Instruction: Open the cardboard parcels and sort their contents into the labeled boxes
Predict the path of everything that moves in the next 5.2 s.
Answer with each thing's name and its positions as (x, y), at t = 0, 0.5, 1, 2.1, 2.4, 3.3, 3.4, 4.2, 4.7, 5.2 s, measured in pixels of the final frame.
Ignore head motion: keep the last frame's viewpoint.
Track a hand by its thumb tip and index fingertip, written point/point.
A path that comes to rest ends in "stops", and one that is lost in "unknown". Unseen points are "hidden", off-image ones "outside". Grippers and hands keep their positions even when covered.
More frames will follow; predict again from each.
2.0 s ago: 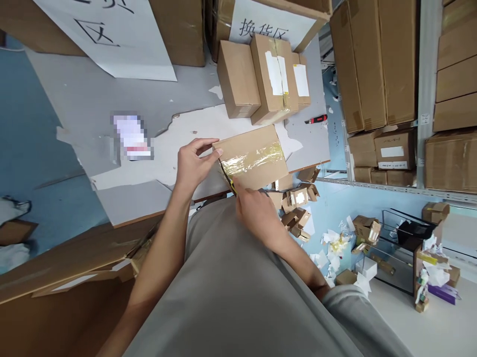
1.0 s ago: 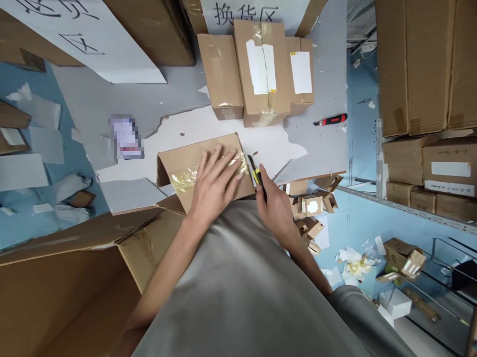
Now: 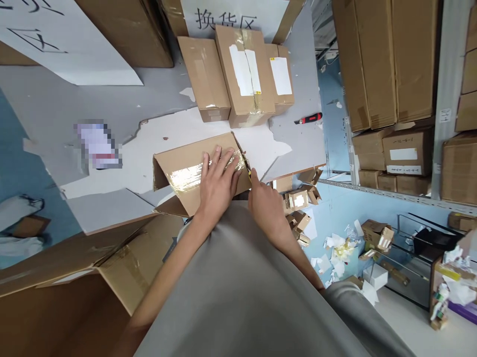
cardboard parcel with yellow tape: (201, 173) (204, 174) (204, 174) (216, 169) (239, 163) (222, 164) (222, 165) (223, 169) (221, 161) (223, 166)
yellow and black utility knife: (249, 174) (281, 162) (284, 153) (284, 160) stops
left hand: (241, 172)/(243, 158) (184, 180)/(173, 157) (147, 191)/(138, 179) unknown
right hand: (255, 191)/(252, 169) (279, 165)/(284, 155) (263, 155)/(263, 148) (247, 158)/(248, 147) (271, 153)/(268, 145) (260, 150)/(255, 151) (266, 149)/(261, 150) (255, 136)/(253, 131) (252, 118)/(257, 116) (249, 166)/(239, 156)

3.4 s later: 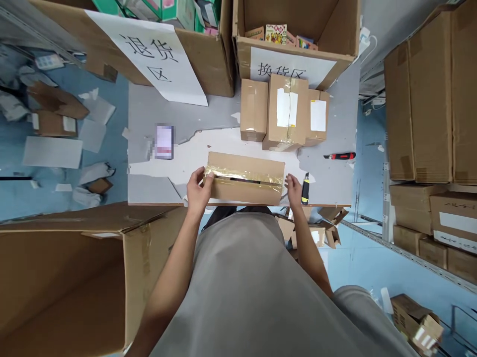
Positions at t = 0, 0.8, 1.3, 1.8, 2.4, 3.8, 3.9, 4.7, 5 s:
cardboard parcel with yellow tape: (244, 178) (244, 183) (245, 175) (245, 180) (245, 183) (242, 191) stops
green and pink product box: hidden (246, 178) (246, 178) (246, 178) (246, 178) (244, 168) (244, 167) (237, 176) (250, 179)
left hand: (213, 172)/(205, 168) (215, 204)/(211, 190) (223, 202)/(224, 176) (224, 186)/(240, 179) (222, 187)/(235, 175) (231, 201)/(237, 173) (227, 200)/(235, 174) (212, 205)/(215, 185) (230, 211)/(223, 191)
right hand: (288, 175)/(284, 174) (280, 161)/(280, 156) (282, 145)/(287, 144) (267, 186)/(261, 175) (278, 186)/(278, 173) (234, 184)/(248, 164) (230, 183)/(244, 164) (240, 153)/(251, 143) (258, 153)/(264, 136)

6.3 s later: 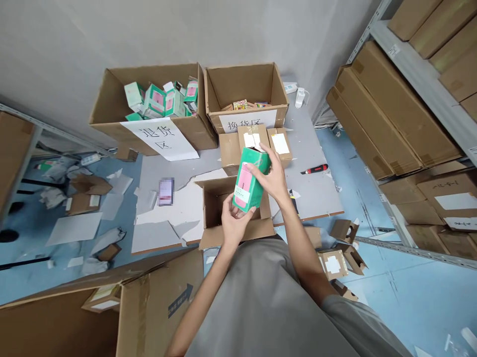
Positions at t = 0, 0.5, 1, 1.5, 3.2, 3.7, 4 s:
cardboard parcel with yellow tape: (231, 210) (231, 210) (231, 210) (231, 210) (251, 216) (257, 216) hidden
green and pink product box: (250, 179) (247, 181) (236, 178) (235, 176) (125, 91) stops
left hand: (255, 207)/(238, 194) (232, 209)/(233, 201) (216, 207)/(209, 195) (194, 204)/(191, 194) (186, 210)/(188, 208) (218, 230)/(220, 213) unknown
right hand: (251, 162)/(258, 145) (247, 156)/(252, 152) (215, 160)/(233, 141) (221, 153)/(221, 153) (236, 190)/(239, 188) (265, 211)/(267, 209) unknown

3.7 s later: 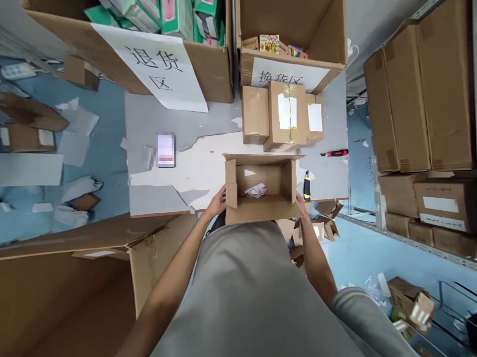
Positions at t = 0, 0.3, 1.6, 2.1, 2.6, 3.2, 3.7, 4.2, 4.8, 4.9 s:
cardboard parcel with yellow tape: (262, 188) hidden hidden hidden (295, 312) (295, 312) hidden hidden hidden hidden
large parcel with white labels: (287, 115) (287, 115) (287, 115) (287, 115) (287, 115) (287, 115) (287, 115) (285, 116) (281, 153) (274, 164)

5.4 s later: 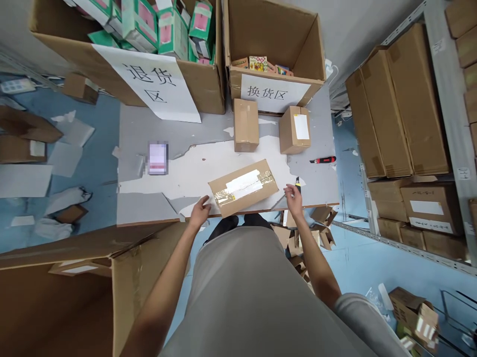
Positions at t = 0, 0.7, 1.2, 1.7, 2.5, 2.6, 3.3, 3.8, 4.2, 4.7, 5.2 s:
large parcel with white labels: (243, 186) (240, 185) (240, 183) (243, 178) (241, 189) (240, 190) (238, 180) (237, 176) (248, 174) (260, 173) (238, 178)
left hand: (210, 201)/(207, 193) (219, 203)/(216, 196) (208, 198)/(212, 198) (215, 200)/(215, 198) (213, 203)/(211, 197) (217, 206)/(214, 199) (215, 189)/(213, 187) (213, 193)/(212, 191) (232, 199)/(230, 193) (265, 216)/(265, 199) (216, 196)/(209, 198)
right hand: (284, 188)/(282, 185) (266, 202)/(264, 195) (271, 197)/(267, 194) (265, 199)/(265, 200) (269, 198)/(268, 194) (266, 202)/(265, 196) (267, 185)/(264, 184) (264, 190)/(262, 194) (279, 190)/(272, 193) (288, 188)/(280, 192) (268, 191)/(267, 194)

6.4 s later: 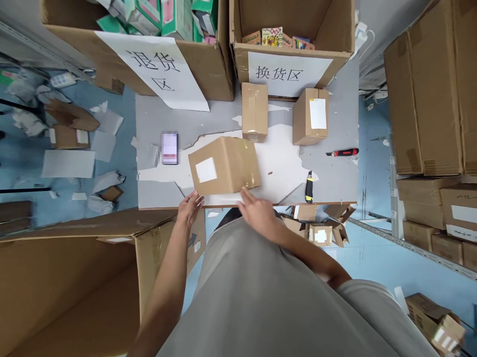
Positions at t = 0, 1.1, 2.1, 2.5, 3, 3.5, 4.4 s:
yellow and black utility knife: (309, 187) (309, 187) (309, 187) (309, 187) (309, 187) (308, 185) (225, 181)
large parcel with white labels: (224, 166) (244, 172) (250, 175) (250, 175) (250, 175) (250, 176) (254, 174)
small plain cardboard parcel: (255, 111) (255, 111) (255, 111) (273, 113) (287, 111) stops
small parcel with white label: (311, 117) (311, 117) (311, 117) (299, 115) (314, 113) stops
left hand: (199, 190)/(196, 193) (216, 175)/(214, 172) (241, 128)/(226, 122) (273, 127)/(264, 124) (281, 127)/(274, 122) (230, 172)/(214, 163) (228, 182)/(229, 170)
right hand: (239, 201)/(239, 191) (276, 171)/(277, 170) (315, 133)/(324, 136) (299, 131)/(299, 131) (312, 139)/(315, 136) (305, 184)/(309, 180) (238, 183)/(237, 176)

